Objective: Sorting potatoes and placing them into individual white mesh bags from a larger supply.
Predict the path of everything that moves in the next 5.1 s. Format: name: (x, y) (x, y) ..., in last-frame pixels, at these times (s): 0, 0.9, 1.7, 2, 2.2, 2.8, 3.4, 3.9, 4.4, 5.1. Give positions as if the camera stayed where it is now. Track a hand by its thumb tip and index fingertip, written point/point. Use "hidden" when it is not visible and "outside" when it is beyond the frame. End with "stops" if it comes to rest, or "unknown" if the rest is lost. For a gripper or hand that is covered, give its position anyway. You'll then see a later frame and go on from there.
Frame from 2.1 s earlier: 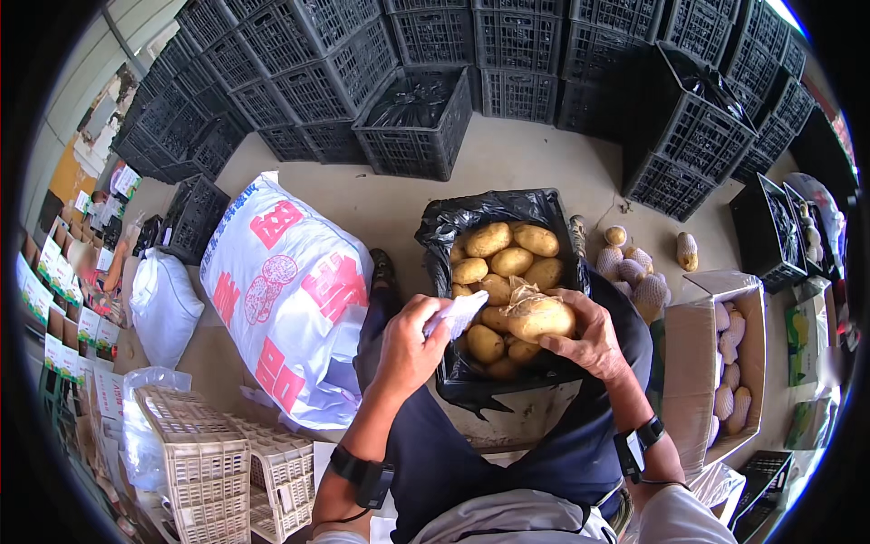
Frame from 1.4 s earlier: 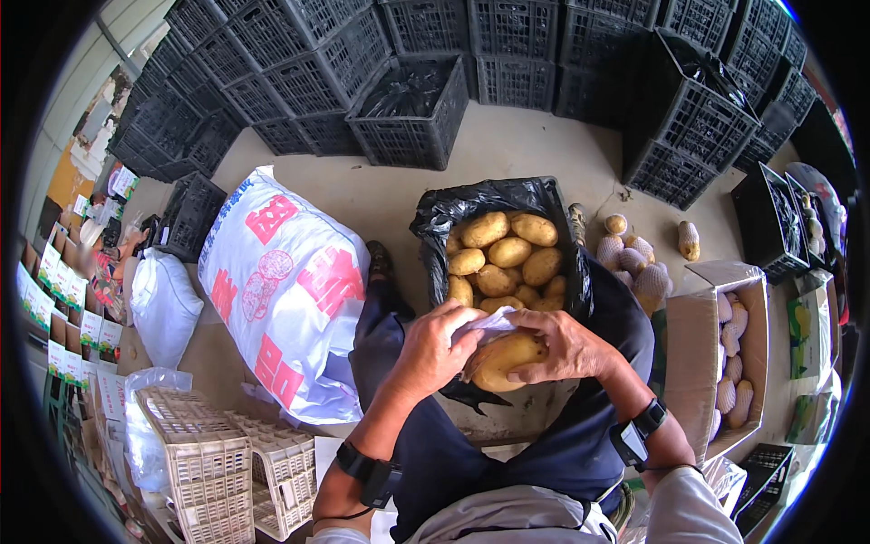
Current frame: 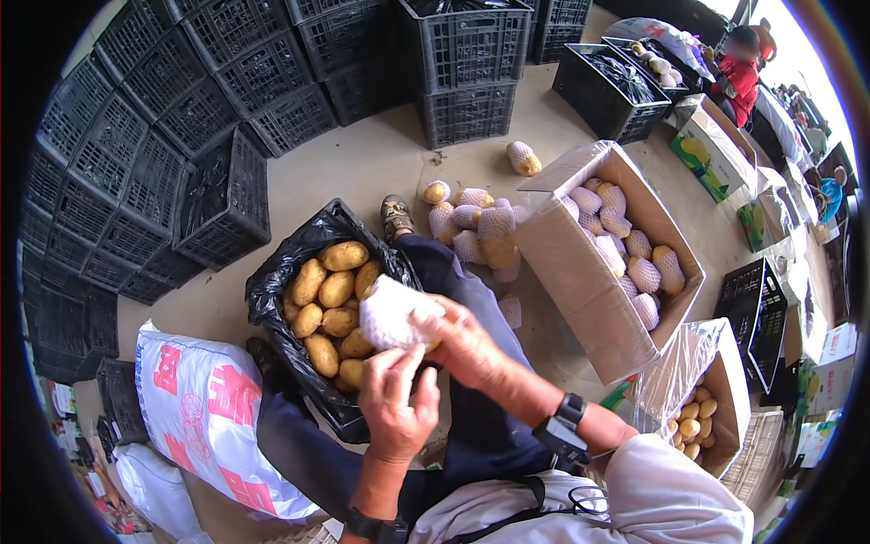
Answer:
knobbly large potato: (397, 316) hidden hidden hidden hidden hidden hidden (594, 218) stops
white foam mesh sleeve: (398, 314) hidden hidden hidden hidden hidden hidden (592, 214) stops
large potato with a nub: hidden (394, 326) (401, 309) (381, 319) (369, 324) (361, 342) (356, 375) (311, 447) (360, 413) (393, 394)
white foam mesh sleeve: hidden hidden hidden hidden hidden hidden (271, 474) (226, 431) (305, 395) (360, 358)
left hand: (424, 370)/(417, 348) (343, 366)/(334, 359) (315, 459)/(313, 457) (317, 456)/(313, 454) (315, 446)/(314, 445) (308, 453)/(307, 453) (278, 480)/(284, 483) (258, 412)/(264, 410) (324, 365)/(335, 359) (360, 367)/(363, 355)
right hand: (430, 307)/(409, 295) (553, 180)/(554, 165) (427, 325)/(391, 311) (389, 333)/(384, 303) (366, 321)/(377, 302) (361, 339)/(370, 334) (368, 377)/(367, 358) (356, 466)/(303, 410) (393, 433)/(354, 375) (395, 400)/(375, 372)

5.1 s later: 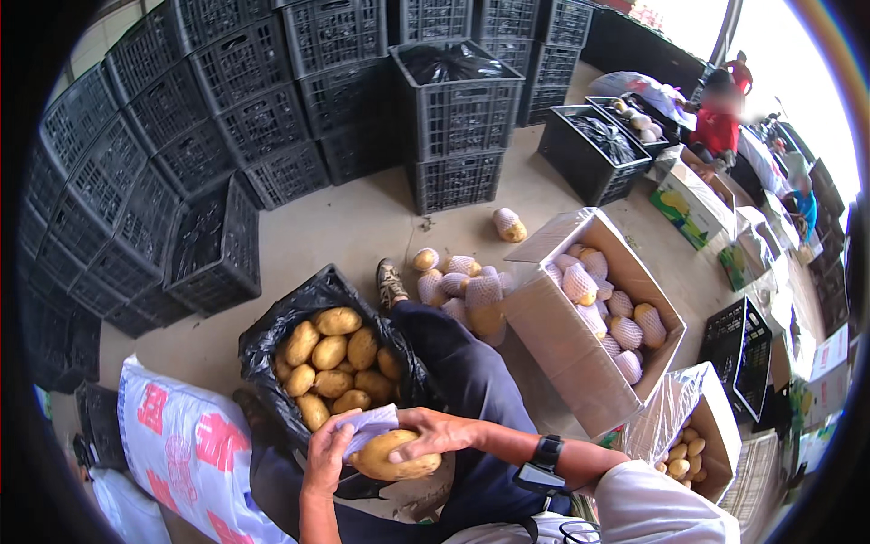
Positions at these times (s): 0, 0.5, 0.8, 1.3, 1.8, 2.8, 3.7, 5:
large potato with a nub: (394, 456) (395, 444) (404, 429) (403, 450) (384, 405) (584, 254) (590, 260) (590, 260)
white foam mesh sleeve: (367, 426) (369, 420) (364, 418) (356, 431) (382, 393) (583, 253) stops
smooth oval potato: (351, 403) (351, 403) (351, 403) (351, 403) (351, 403) (351, 403) (364, 392) (410, 452)
white foam mesh sleeve: hidden hidden hidden hidden (343, 422) (333, 428) (329, 423) (385, 434)
left hand: (358, 429)/(359, 417) (361, 442)/(358, 412) (341, 422)/(350, 411) (335, 422)/(342, 413) (399, 431)/(393, 417) (320, 425)/(315, 419) (326, 431)/(325, 423) (381, 435)/(394, 421)
right hand: (394, 461)/(372, 434) (394, 418)/(371, 428) (415, 397)/(377, 423) (417, 432)/(377, 441) (404, 402)/(385, 388) (574, 250)/(580, 235) (374, 398)/(375, 371) (424, 424)/(395, 439)

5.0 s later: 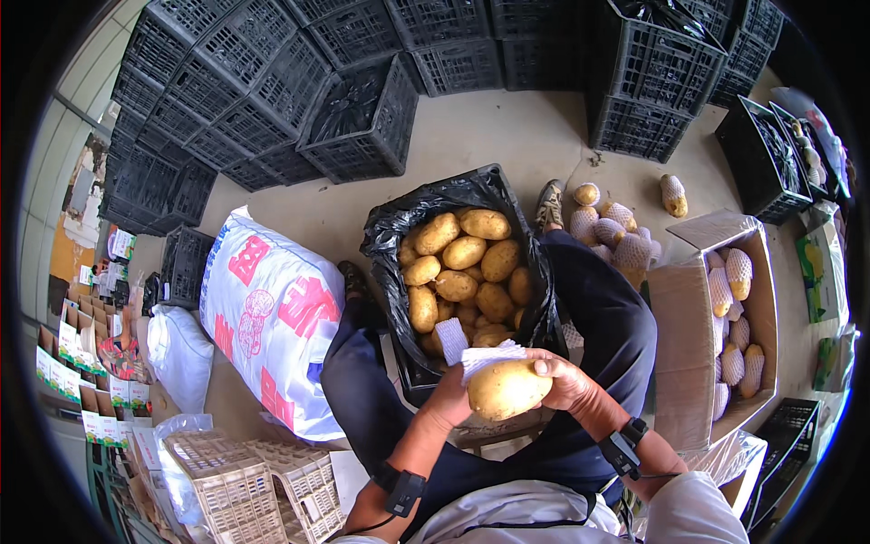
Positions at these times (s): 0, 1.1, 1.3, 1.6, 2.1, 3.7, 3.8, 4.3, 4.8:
smooth oval potato: (508, 389) (591, 313) (716, 283) (716, 268) (714, 281) stops
white foam mesh sleeve: (491, 359) (600, 316) (717, 287) (716, 267) (714, 280) stops
long potato: (492, 336) (492, 336) (492, 336) (492, 336) (488, 344) (508, 406) (526, 398) (568, 343) (769, 302)
white foam mesh sleeve: (451, 340) (451, 340) (451, 340) (451, 340) (454, 337) (489, 372) (506, 363) (582, 339) (768, 301)
left hand: (487, 359)/(504, 348) (587, 369)/(600, 341) (540, 355)/(545, 328) (425, 332)/(420, 319) (465, 350)/(443, 342) (474, 369)/(493, 362) (468, 355)/(482, 347) (582, 385)/(593, 365) (480, 368)/(482, 350)
right hand: (538, 366)/(497, 368) (628, 315)/(610, 300) (725, 308)/(733, 288) (721, 286)/(731, 274) (501, 358)/(499, 334) (523, 390)/(489, 391) (541, 380)/(509, 383) (607, 320)/(563, 327) (764, 318)/(775, 305)

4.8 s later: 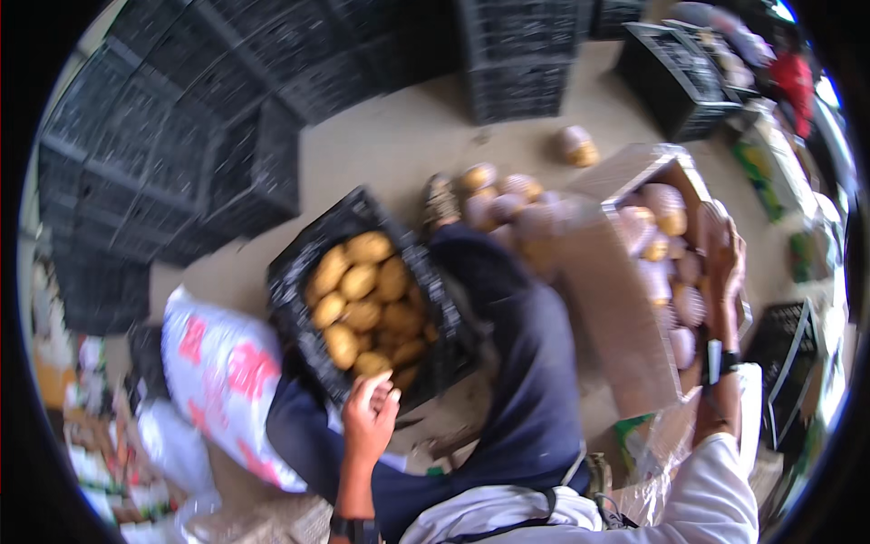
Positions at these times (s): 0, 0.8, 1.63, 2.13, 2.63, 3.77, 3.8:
oblong potato: (341, 345) (341, 345) (350, 336) (349, 337) (354, 350) (397, 455) (398, 459)
left hand: (394, 394)/(390, 376) (291, 441)/(290, 438) (324, 430)/(322, 429) (318, 448)/(312, 443) (259, 447)/(260, 445) (351, 400)/(365, 388) (346, 390)/(369, 385)
right hand: (712, 245)/(721, 228) (361, 356)/(351, 321) (354, 352)/(367, 319) (345, 350)/(369, 331) (344, 329)/(361, 335) (399, 450)/(391, 424) (399, 452)/(388, 429)

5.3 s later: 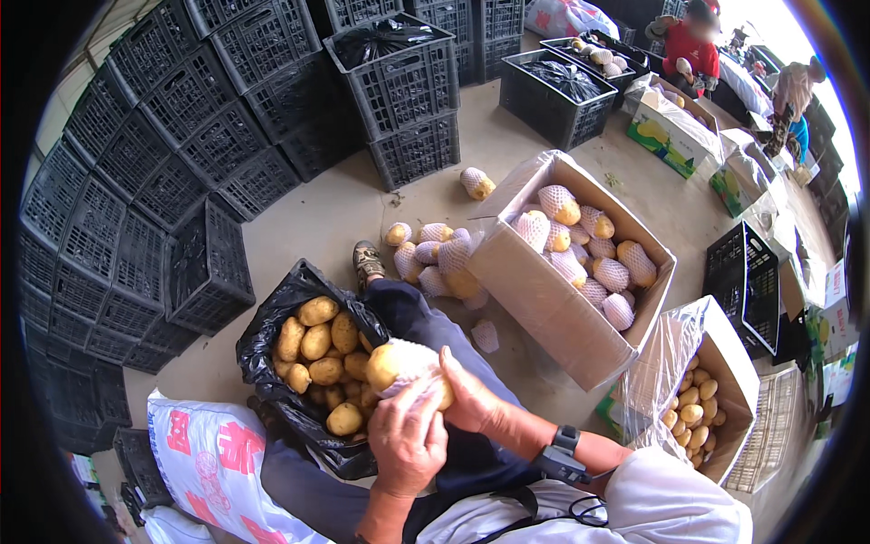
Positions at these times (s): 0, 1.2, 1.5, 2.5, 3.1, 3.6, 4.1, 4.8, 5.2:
oblong potato: (408, 373) hidden hidden hidden hidden hidden hidden (587, 246) (587, 246)
white foam mesh sleeve: (412, 367) hidden hidden hidden hidden hidden hidden (585, 243) (585, 243)
rounded yellow potato: (352, 420) (352, 420) (352, 420) (352, 414) (321, 425) (280, 483) (313, 495) (380, 487) (397, 454)
white foam mesh sleeve: hidden hidden hidden hidden (325, 495) (285, 509) (294, 487) (361, 462) (368, 441)
left hand: (434, 414)/(436, 394) (309, 498)/(308, 496) (324, 490)/(319, 490) (333, 487)/(334, 492) (333, 488)/(335, 494) (300, 511)/(289, 514) (312, 494)/(283, 479) (333, 461)/(376, 445) (344, 445)/(342, 422)
right hand: (438, 354)/(403, 360) (362, 379)/(347, 360) (378, 426)/(351, 404) (370, 426)/(352, 396) (318, 413)/(341, 412) (290, 488)/(278, 460) (322, 505)/(295, 480) (379, 472)/(361, 473) (400, 437)/(383, 451)

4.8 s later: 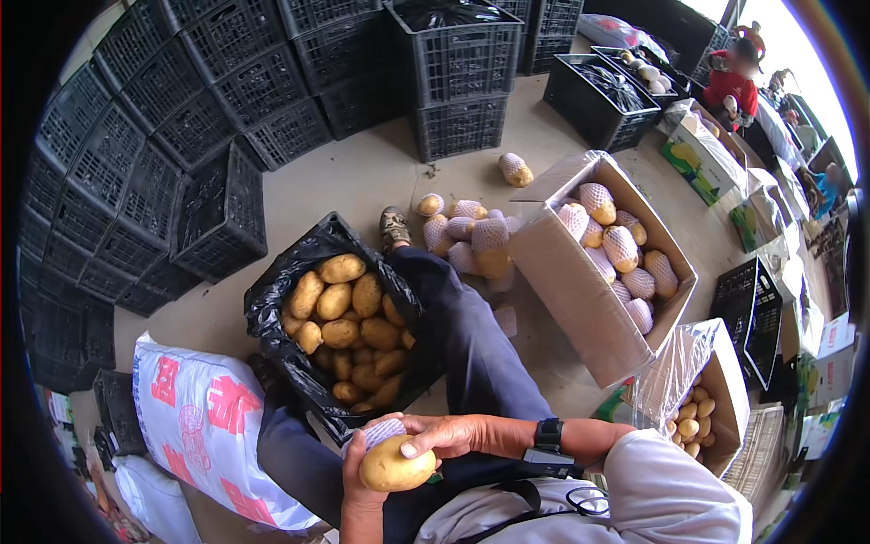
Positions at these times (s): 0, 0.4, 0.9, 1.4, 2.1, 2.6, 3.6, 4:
rounded yellow potato: (397, 464) (422, 429) (440, 357) (671, 264) hidden hidden hidden hidden
white foam mesh sleeve: (377, 435) (390, 412) (438, 352) (674, 266) hidden hidden hidden hidden
large long potato: (306, 295) (306, 295) (306, 295) (306, 295) (306, 295) (311, 296) (297, 326) (297, 442)
white foam mesh sleeve: hidden hidden hidden hidden hidden hidden (297, 476) (253, 455)
left hand: (346, 431)/(392, 418) (363, 414)/(362, 389) (449, 395)/(452, 370) (353, 408)/(347, 391) (292, 471)/(291, 467) (307, 463)/(305, 461) (298, 473)/(292, 473) (264, 459)/(242, 443)
right hand: (402, 448)/(372, 447) (430, 411)/(404, 425) (477, 343)/(437, 337) (668, 279)/(689, 257) (399, 303)/(388, 279) (332, 303)/(308, 280) (304, 331)/(311, 306) (326, 452)/(286, 414)

